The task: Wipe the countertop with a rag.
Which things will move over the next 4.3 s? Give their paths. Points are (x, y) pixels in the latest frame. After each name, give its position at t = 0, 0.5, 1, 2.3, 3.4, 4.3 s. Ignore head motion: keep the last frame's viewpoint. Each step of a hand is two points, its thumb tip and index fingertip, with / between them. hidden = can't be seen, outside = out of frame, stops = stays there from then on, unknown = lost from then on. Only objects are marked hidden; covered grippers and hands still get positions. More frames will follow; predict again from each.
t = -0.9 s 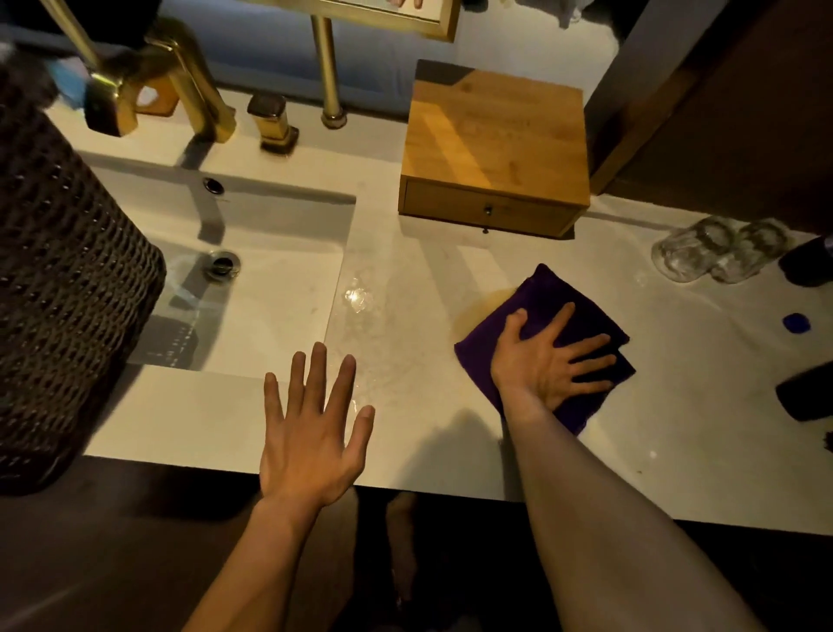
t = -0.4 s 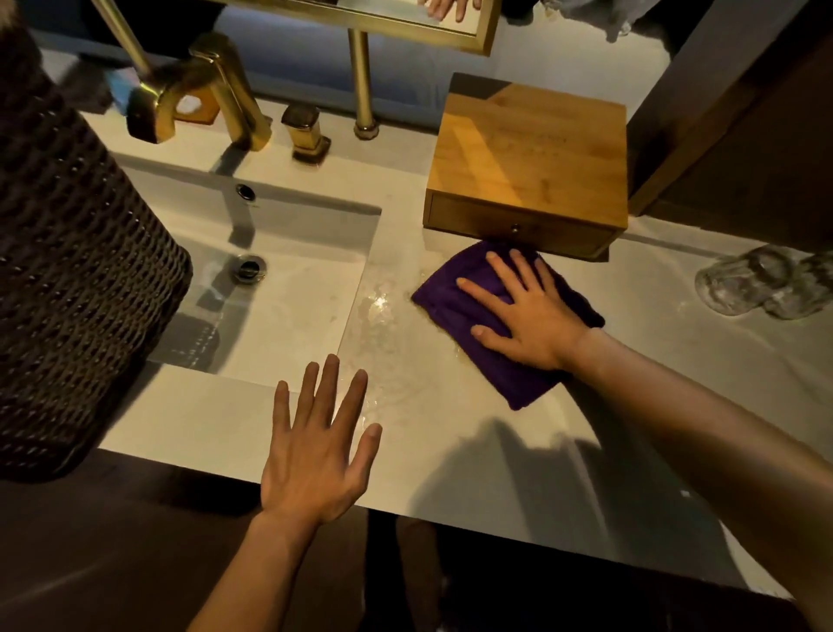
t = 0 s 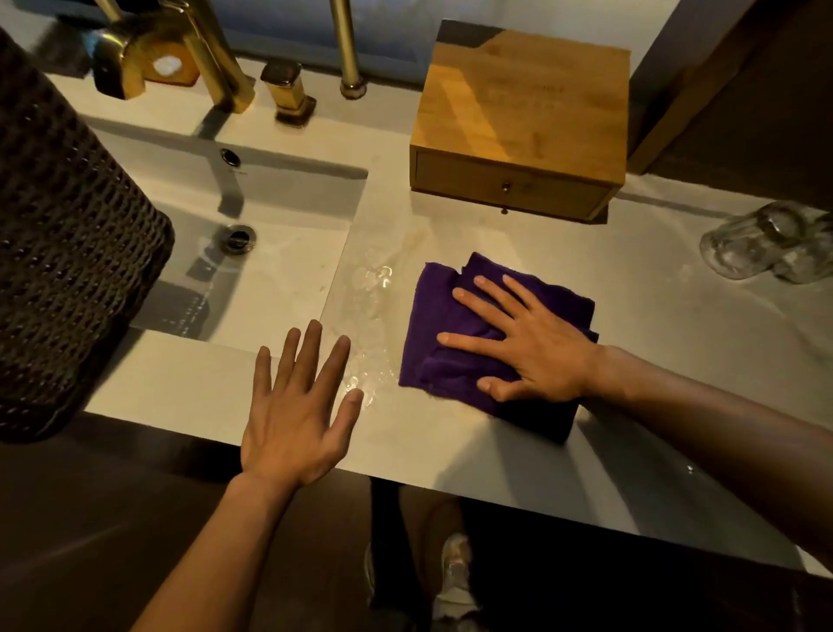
purple rag: (498, 344) (578, 428) (508, 337) (578, 331) (518, 308) (737, 413)
left hand: (353, 391)/(341, 337) (353, 391)/(342, 336) (319, 379)/(300, 328) (319, 379)/(303, 334) (317, 382)/(301, 332) (385, 454)/(367, 395)
right hand: (474, 378)/(444, 326) (527, 416)/(566, 380) (460, 310)/(510, 278) (535, 313)/(559, 270) (471, 290)/(508, 252) (693, 386)/(728, 351)

